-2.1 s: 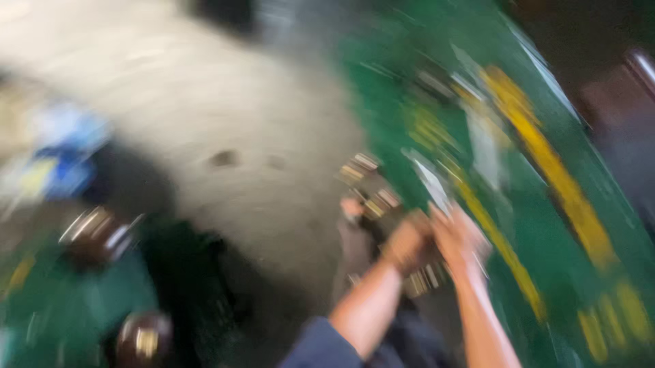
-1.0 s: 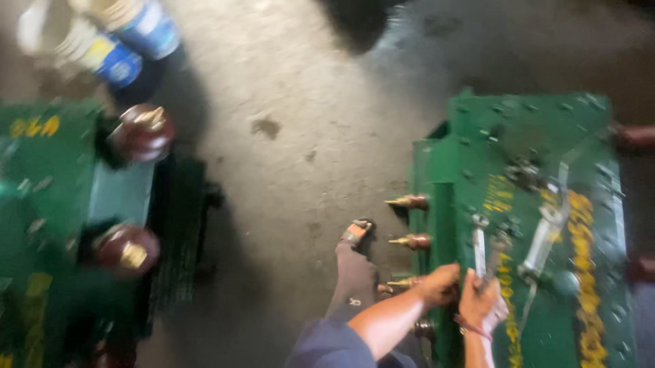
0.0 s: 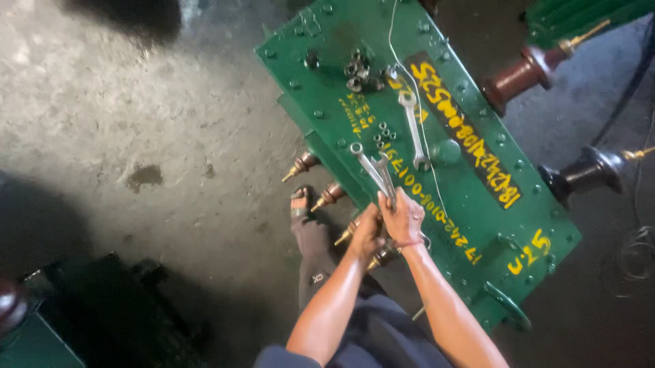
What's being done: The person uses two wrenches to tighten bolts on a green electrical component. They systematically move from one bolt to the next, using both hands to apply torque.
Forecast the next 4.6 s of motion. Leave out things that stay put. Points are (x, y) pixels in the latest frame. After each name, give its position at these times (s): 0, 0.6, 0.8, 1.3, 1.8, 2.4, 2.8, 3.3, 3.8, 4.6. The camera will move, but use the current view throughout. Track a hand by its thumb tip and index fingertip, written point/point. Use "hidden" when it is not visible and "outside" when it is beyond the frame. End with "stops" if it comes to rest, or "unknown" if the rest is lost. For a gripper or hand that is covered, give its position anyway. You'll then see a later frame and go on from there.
long double ring wrench: (390, 193) (390, 194) (388, 192) (390, 194) (387, 195) (382, 197) (386, 197) (396, 186) (398, 181) (393, 190)
dull open-ended wrench: (389, 186) (389, 180) (391, 183) (389, 183) (384, 186) (381, 184) (385, 184) (398, 174) (403, 170) (396, 177)
left hand: (377, 193)/(388, 194) (382, 186)/(390, 185) (384, 178)/(394, 178) (372, 187)/(386, 183) (374, 193)/(383, 196) (370, 195)/(376, 197) (372, 196)/(378, 198) (383, 183)/(395, 189) (384, 181)/(386, 176) (382, 185)/(388, 189)

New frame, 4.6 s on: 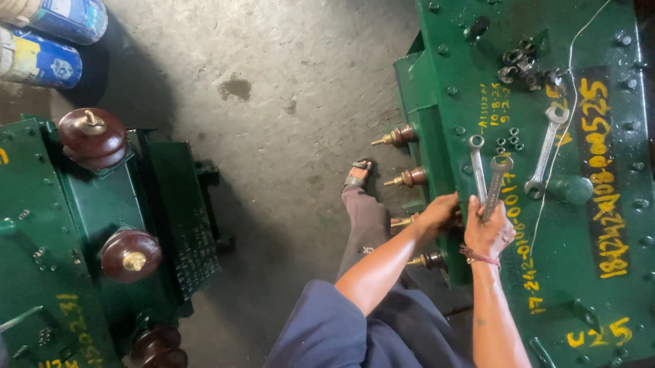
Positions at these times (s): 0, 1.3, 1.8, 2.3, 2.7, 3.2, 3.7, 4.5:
long double ring wrench: (483, 202) (490, 236) (470, 273) (492, 341) (465, 329) (450, 317) (470, 302) (469, 304)
dull open-ended wrench: (493, 191) (509, 227) (477, 271) (413, 254) (423, 260) stops
left hand: (469, 192)/(473, 200) (491, 142)/(502, 131) (486, 273)/(479, 265) (432, 242)/(438, 229) (446, 249)/(454, 242) (454, 240)/(461, 237) (479, 243)/(466, 236) (471, 241)/(460, 231)
right hand: (472, 198)/(483, 214) (479, 231)/(488, 248) (450, 284)/(466, 287) (486, 334)/(493, 338) (469, 326)/(452, 327) (460, 309)/(433, 317) (471, 287)/(460, 305) (461, 288)/(464, 318)

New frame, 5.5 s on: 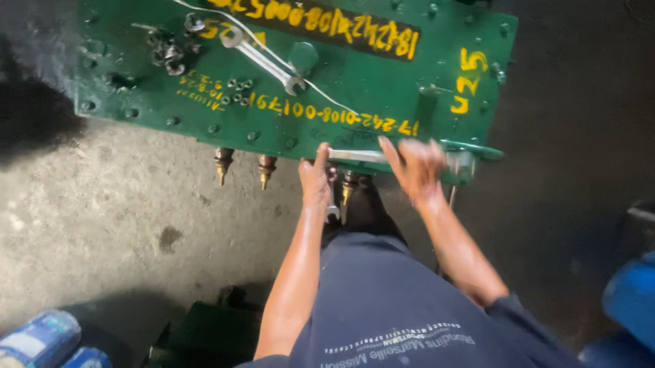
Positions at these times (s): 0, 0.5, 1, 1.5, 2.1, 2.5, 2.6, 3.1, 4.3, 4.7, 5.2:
long double ring wrench: (392, 158) (389, 169) (377, 176) (378, 160) (387, 166) (399, 142) (403, 127) (330, 124) (333, 123) (340, 113) (347, 111)
dull open-ended wrench: (333, 191) (336, 191) (335, 188) (337, 187) (339, 187) (345, 182) (346, 181) (354, 174) hidden (366, 161) (367, 160)
left hand: (328, 143)/(322, 144) (332, 143)/(325, 137) (334, 135)/(329, 129) (334, 136)/(332, 130) (336, 151)/(335, 136) (332, 139)/(334, 129) (325, 137)/(327, 131) (336, 132)/(342, 128) (336, 136)/(344, 124) (346, 127)/(348, 118) (343, 125)/(346, 124)
right hand: (382, 151)/(401, 168) (375, 163)/(403, 174) (372, 152)/(389, 166) (365, 153)/(387, 161) (371, 154)/(389, 167) (377, 140)/(398, 147) (365, 137)/(393, 134) (308, 126)/(325, 124) (312, 126)/(326, 122) (320, 119)/(340, 118) (327, 113)/(347, 115)

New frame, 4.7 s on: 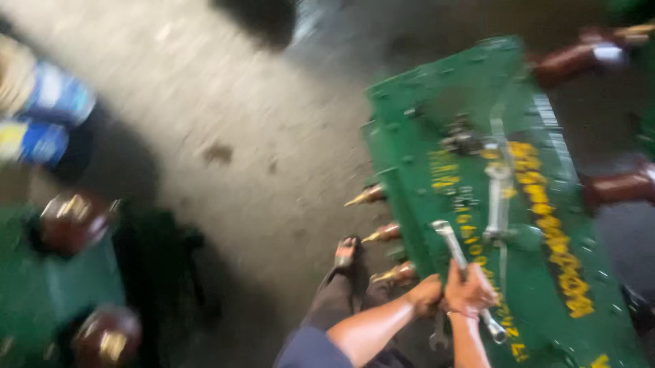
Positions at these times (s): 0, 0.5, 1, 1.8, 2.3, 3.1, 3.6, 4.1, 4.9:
long double ring wrench: (467, 276) (471, 281) (464, 283) (444, 284) (450, 287) (471, 309) outside outside outside
dull open-ended wrench: (440, 320) (444, 323) (435, 325) (421, 324) (413, 323) (420, 216) (375, 322) (411, 348) (413, 347)
left hand: (456, 285)/(463, 282) (457, 283)/(459, 284) (446, 287)/(449, 293) (424, 284)/(432, 287) (436, 294)/(441, 296) (426, 211)/(436, 196) (415, 309)/(411, 307) (438, 328)/(447, 326) (459, 325)/(448, 313)
right hand: (450, 261)/(461, 277) (457, 262)/(468, 281) (444, 264)/(454, 280) (424, 267)/(439, 278) (435, 269)/(448, 283) (461, 288)/(468, 315) outside outside outside

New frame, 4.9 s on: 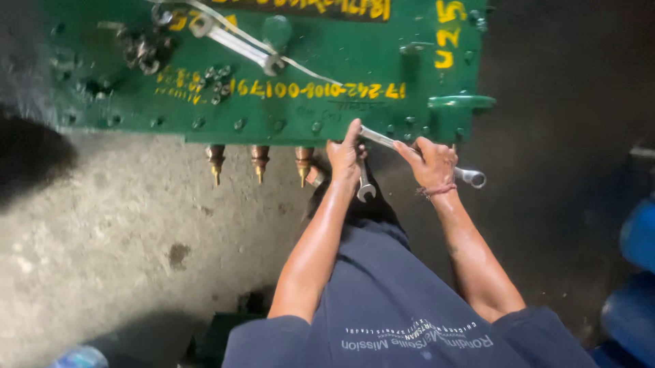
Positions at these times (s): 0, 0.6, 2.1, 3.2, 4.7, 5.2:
long double ring wrench: (414, 152) (414, 126) (419, 118) (392, 162) (328, 119) (330, 121)
dull open-ended wrench: (362, 172) (358, 171) (358, 165) (346, 169) hidden hidden
left hand: (358, 121)/(350, 124) (350, 118)/(341, 121) (353, 111)/(347, 115) (345, 121)/(339, 117) (342, 139)/(344, 126) (350, 141)/(352, 125)
right hand: (393, 150)/(411, 164) (395, 120)/(417, 133) (403, 123)/(410, 118) (379, 143)/(394, 162) (308, 121)/(329, 120) (309, 123)/(331, 122)

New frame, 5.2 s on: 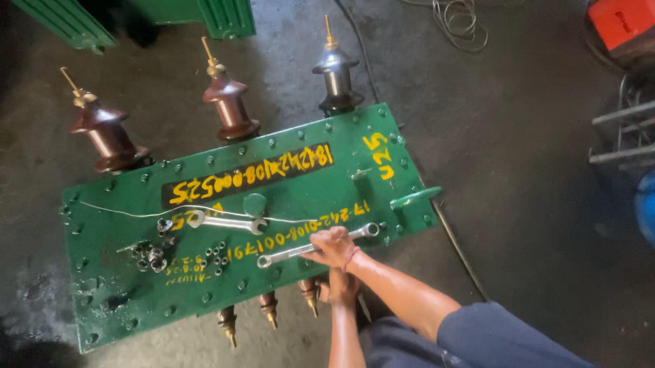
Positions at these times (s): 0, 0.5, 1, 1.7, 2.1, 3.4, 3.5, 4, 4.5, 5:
long double ring wrench: (318, 246) (321, 243) (322, 243) (326, 237) (326, 237) (329, 241) (330, 239) (333, 235) (380, 253) (460, 283)
dull open-ended wrench: hidden hidden (371, 286) (374, 276) (372, 276) (372, 275) (374, 271) (310, 276) (234, 282) (377, 295)
left hand: (343, 254)/(339, 239) (345, 245)/(347, 234) (356, 252)/(352, 239) (353, 241)/(356, 234) (349, 243)/(355, 234) (354, 249)/(352, 241) (358, 249)/(356, 241) (323, 275)/(320, 273) (241, 262)/(225, 255) (369, 273)/(374, 266)
right hand: (301, 254)/(320, 246) (302, 252)/(322, 243) (305, 252)/(325, 245) (307, 248)/(327, 241) (308, 248)/(326, 240) (311, 251)/(332, 243) (312, 250)/(333, 242) (314, 244)/(338, 237) (373, 249)/(389, 256) (451, 273)/(465, 290)

